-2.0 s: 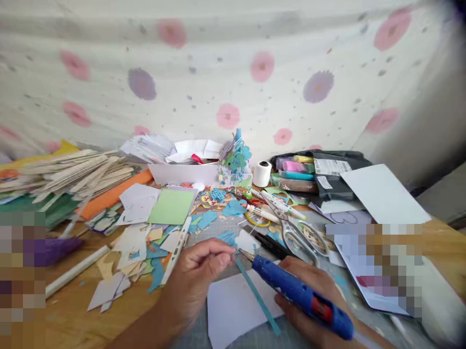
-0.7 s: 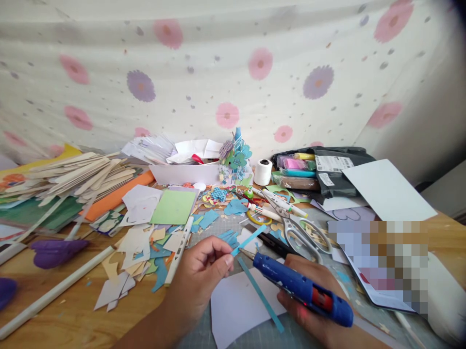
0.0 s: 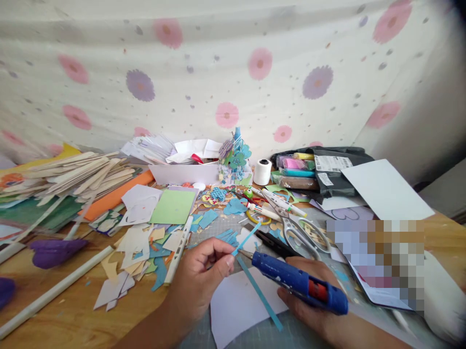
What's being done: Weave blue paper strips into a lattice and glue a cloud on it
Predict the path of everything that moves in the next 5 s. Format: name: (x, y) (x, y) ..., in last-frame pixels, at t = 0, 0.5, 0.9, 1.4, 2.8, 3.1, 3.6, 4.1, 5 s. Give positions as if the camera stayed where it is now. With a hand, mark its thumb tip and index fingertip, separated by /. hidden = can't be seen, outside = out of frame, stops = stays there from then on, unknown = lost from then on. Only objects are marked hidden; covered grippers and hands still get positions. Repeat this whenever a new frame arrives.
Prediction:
blue hot glue gun: (300, 283) (296, 275) (297, 278) (299, 277) (298, 276) (296, 278) (298, 277) (299, 278) (296, 274)
right hand: (280, 288)/(296, 300) (276, 288)/(289, 295) (280, 290)/(292, 296) (284, 286)/(295, 301) (283, 287)/(297, 296) (284, 294)/(285, 297) (286, 288)/(297, 298) (290, 288)/(293, 304) (282, 285)/(294, 294)

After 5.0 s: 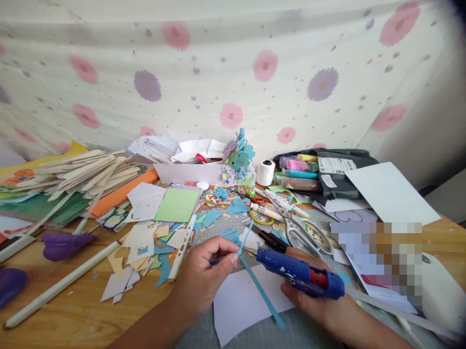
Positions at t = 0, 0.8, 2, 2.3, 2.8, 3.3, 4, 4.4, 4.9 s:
right hand: (284, 284)/(296, 292) (290, 283)/(286, 281) (293, 286)/(316, 293) (288, 284)/(309, 297) (283, 285)/(297, 292) (288, 287)/(297, 293) (289, 290)/(300, 297) (288, 289)/(303, 296) (287, 286)/(304, 296)

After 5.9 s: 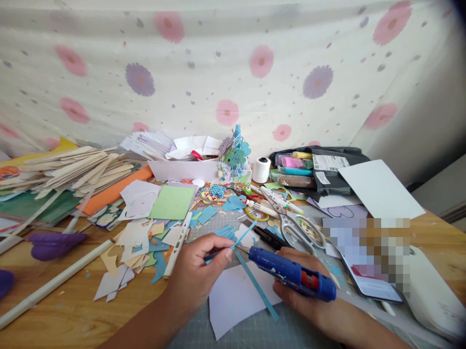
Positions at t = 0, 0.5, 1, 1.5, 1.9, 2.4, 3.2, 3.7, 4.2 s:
blue hot glue gun: (291, 273) (293, 272) (282, 270) (279, 268) (281, 268) (290, 269) (309, 238) (396, 217) outside
thin blue paper strip: (240, 239) (239, 240) (236, 237) (235, 234) (237, 237) (241, 239) (237, 246) (250, 262) (247, 261)
left hand: (229, 250)/(234, 249) (229, 252)/(235, 250) (230, 248)/(230, 248) (226, 248)/(223, 245) (227, 247)/(227, 246) (230, 248)/(233, 251) (231, 249)/(228, 256) (238, 265)/(230, 275) (237, 264)/(224, 273)
right hand: (277, 284)/(287, 291) (281, 282)/(295, 294) (278, 285)/(295, 289) (278, 286)/(293, 288) (277, 287)/(297, 289) (283, 282)/(301, 289) (290, 250)/(286, 243) (375, 229)/(375, 222) (451, 234)/(450, 230)

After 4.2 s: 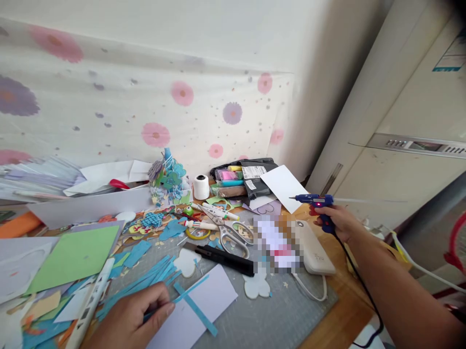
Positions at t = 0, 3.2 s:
blue hot glue gun: (319, 205) (166, 339)
thin blue paper strip: (187, 292) (229, 274)
left hand: (173, 302)/(160, 321) (168, 343)/(194, 337)
right hand: (313, 210)/(312, 208) outside

